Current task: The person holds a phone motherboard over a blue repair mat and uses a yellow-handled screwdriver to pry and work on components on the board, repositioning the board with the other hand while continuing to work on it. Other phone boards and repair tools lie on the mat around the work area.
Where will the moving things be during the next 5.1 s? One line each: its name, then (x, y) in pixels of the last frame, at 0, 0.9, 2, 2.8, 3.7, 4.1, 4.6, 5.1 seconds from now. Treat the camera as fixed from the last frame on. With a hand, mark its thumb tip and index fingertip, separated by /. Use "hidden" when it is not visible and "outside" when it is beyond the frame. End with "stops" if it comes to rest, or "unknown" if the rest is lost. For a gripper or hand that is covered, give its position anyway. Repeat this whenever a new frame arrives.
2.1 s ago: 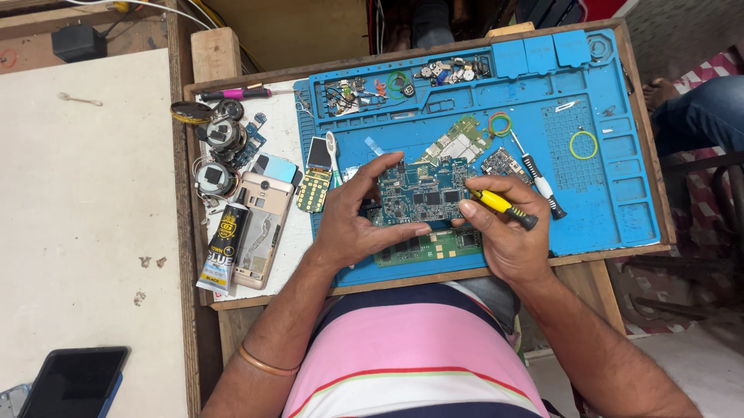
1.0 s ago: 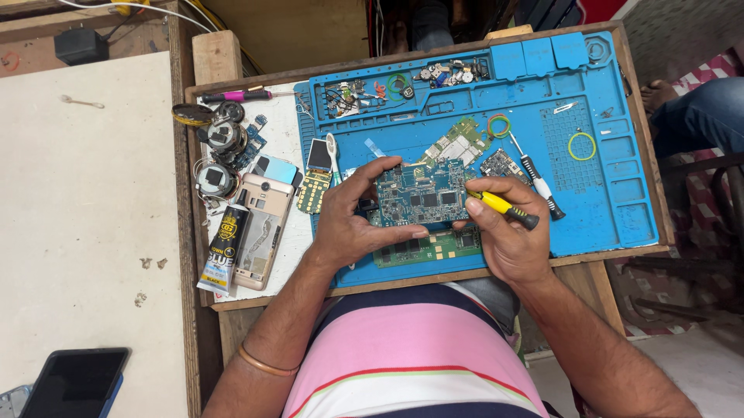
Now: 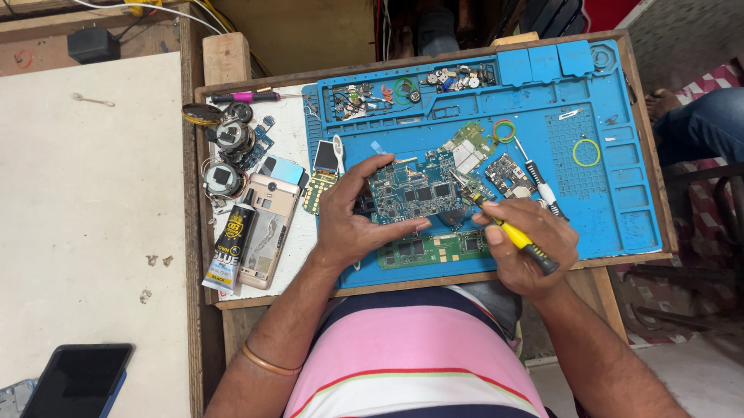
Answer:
blue phone motherboard: (414, 188) (404, 180) (409, 187) (417, 196) (411, 190) (413, 188) (418, 196) (423, 206)
yellow-handled screwdriver: (507, 228) (499, 233) (535, 209) (542, 205) (519, 209) (503, 225) (506, 219) (501, 225)
left hand: (424, 228)/(392, 158) (416, 218)/(379, 154) (418, 229)/(386, 158) (422, 238)/(395, 165) (419, 230)/(390, 160) (421, 229)/(389, 160) (425, 235)/(398, 165) (428, 234)/(415, 182)
right hand: (491, 224)/(493, 202) (484, 221)/(481, 211) (526, 206)/(517, 191) (535, 202)/(524, 198) (506, 208)/(499, 196) (489, 219)/(488, 204) (493, 215)/(492, 197) (481, 214)/(485, 202)

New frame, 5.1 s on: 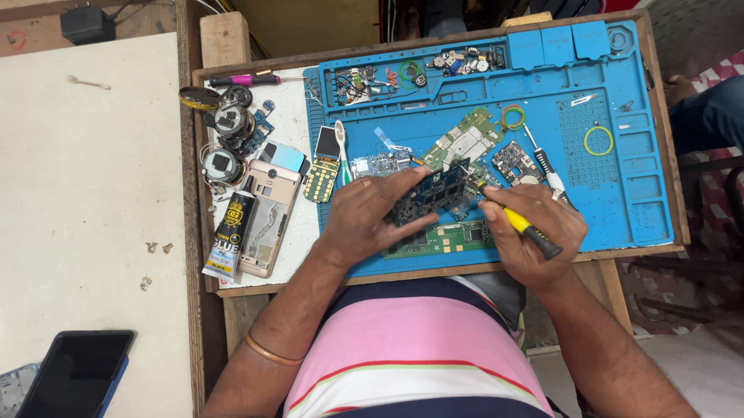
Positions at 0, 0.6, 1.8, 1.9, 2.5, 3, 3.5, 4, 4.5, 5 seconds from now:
blue phone motherboard: (428, 194) (430, 192) (439, 198) (439, 201) (440, 205) (442, 206) (463, 197) (462, 199) (471, 187) (466, 179)
yellow-handled screwdriver: (508, 214) (516, 218) (515, 180) (511, 185) (510, 182) (504, 182) (517, 180) (514, 181) (524, 171) (518, 171)
left hand: (433, 222)/(419, 168) (431, 218)/(418, 164) (435, 240)/(418, 162) (436, 243)/(421, 167) (440, 244)/(422, 167) (437, 244)/(414, 171) (439, 255)/(417, 204) (442, 252)/(423, 210) (443, 251)/(424, 201) (433, 218)/(416, 175)
right hand: (487, 202)/(492, 190) (491, 209)/(503, 196) (501, 193)/(506, 167) (493, 194)/(500, 169) (487, 197)/(497, 172) (486, 201)/(491, 172) (503, 186)/(505, 166) (494, 188)/(497, 170) (504, 176)/(506, 158) (504, 177)/(507, 157)

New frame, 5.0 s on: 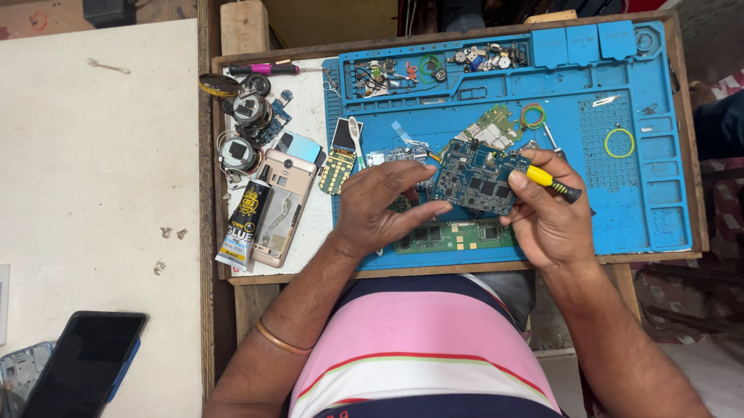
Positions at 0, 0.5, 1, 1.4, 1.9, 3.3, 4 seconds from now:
left hand: (446, 215)/(431, 171) (443, 204)/(434, 168) (439, 199)/(429, 173) (438, 198)/(426, 179) (435, 196)/(422, 180) (444, 205)/(437, 157) (448, 217)/(438, 149)

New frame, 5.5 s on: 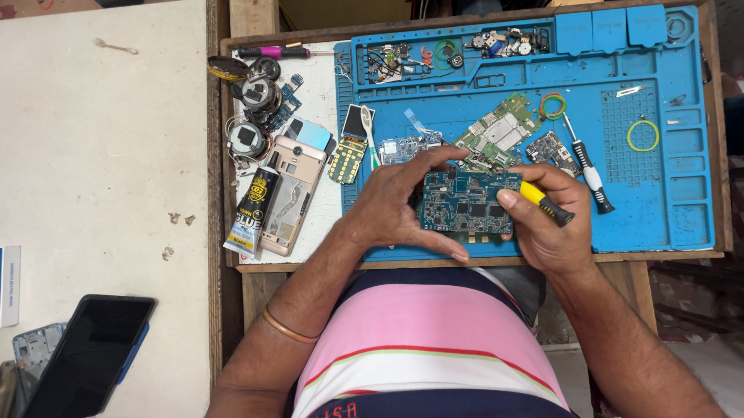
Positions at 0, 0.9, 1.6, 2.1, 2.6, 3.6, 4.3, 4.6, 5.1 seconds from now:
blue phone motherboard: (470, 202) (481, 194) (490, 190) (488, 190) (487, 190) (473, 168) (473, 169) (472, 169) (462, 153)
yellow-handled screwdriver: (528, 190) (539, 182) (549, 176) (545, 176) (544, 175) (590, 185) (513, 223) (506, 215) (511, 201)
left hand: (459, 267)/(462, 152) (464, 248)/(460, 151) (466, 240)/(460, 154) (466, 239)/(460, 153) (464, 237)/(458, 158) (459, 216)/(437, 143) (463, 218)/(441, 140) (460, 216)/(440, 141) (454, 199)/(430, 132)
right hand: (506, 197)/(509, 176) (521, 184)/(520, 168) (528, 179)/(530, 162) (527, 179)/(526, 161) (525, 179)/(523, 161) (582, 195)/(575, 161) (497, 220)/(500, 197) (499, 219)/(498, 194) (501, 208)/(500, 181)

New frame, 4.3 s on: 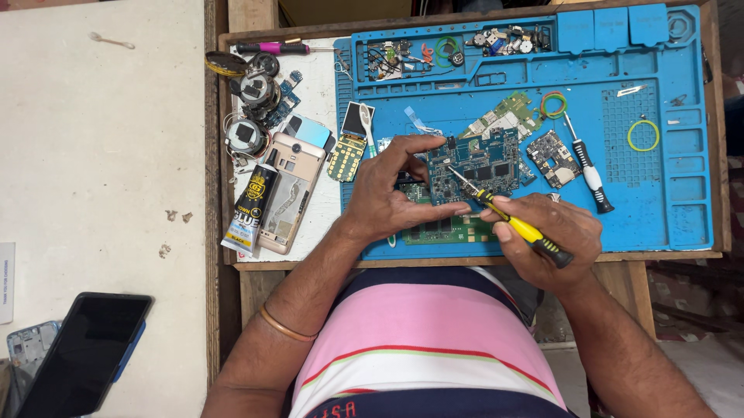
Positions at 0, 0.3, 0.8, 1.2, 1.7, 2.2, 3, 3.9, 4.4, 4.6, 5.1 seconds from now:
blue phone motherboard: (473, 167) (472, 168) (462, 152) (456, 149) (457, 149) (455, 144) (453, 144) (449, 138) stops
yellow-handled screwdriver: (513, 222) (506, 214) (510, 200) (509, 205) (510, 212) (518, 210) (520, 207) (526, 206) (529, 205) (537, 203) (527, 200)
left hand: (462, 217)/(441, 138) (460, 215)/(440, 139) (454, 197)/(430, 130) (453, 193)/(424, 127) (455, 196)/(424, 129) (450, 193)/(415, 125) (451, 193)/(414, 125) (447, 186)/(407, 122) stops
right hand: (496, 219)/(500, 196) (498, 218)/(498, 193) (501, 207)/(500, 180) (500, 212)/(501, 184) (500, 215)/(500, 190) (508, 210)/(508, 186) (510, 209)/(512, 184) (515, 207)/(517, 181) (519, 206)/(521, 181) (527, 202)/(528, 180) (518, 202)/(521, 179)

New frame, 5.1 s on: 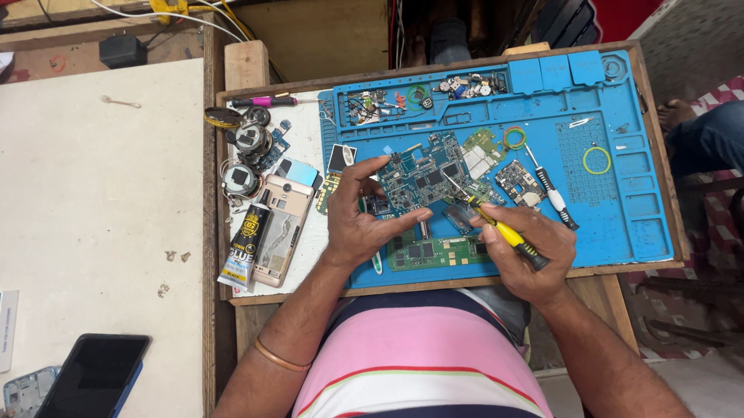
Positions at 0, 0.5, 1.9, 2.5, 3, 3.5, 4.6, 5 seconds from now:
blue phone motherboard: (422, 173) (424, 174) (423, 171) (430, 178) stops
yellow-handled screwdriver: (496, 224) (513, 220) (517, 225) (526, 222) (514, 228) (512, 229) (505, 240) (503, 239)
left hand: (425, 218)/(384, 160) (423, 220)/(388, 160) (423, 220)/(387, 160) (429, 226)/(394, 166) (431, 228)/(401, 169) (431, 231)/(398, 167) stops
right hand: (489, 227)/(488, 205) (506, 223)/(505, 201) (511, 223)/(509, 207) (518, 219)/(515, 204) (509, 225)/(506, 210) (505, 228)/(501, 211) (497, 234)/(493, 221) (495, 235)/(492, 222)

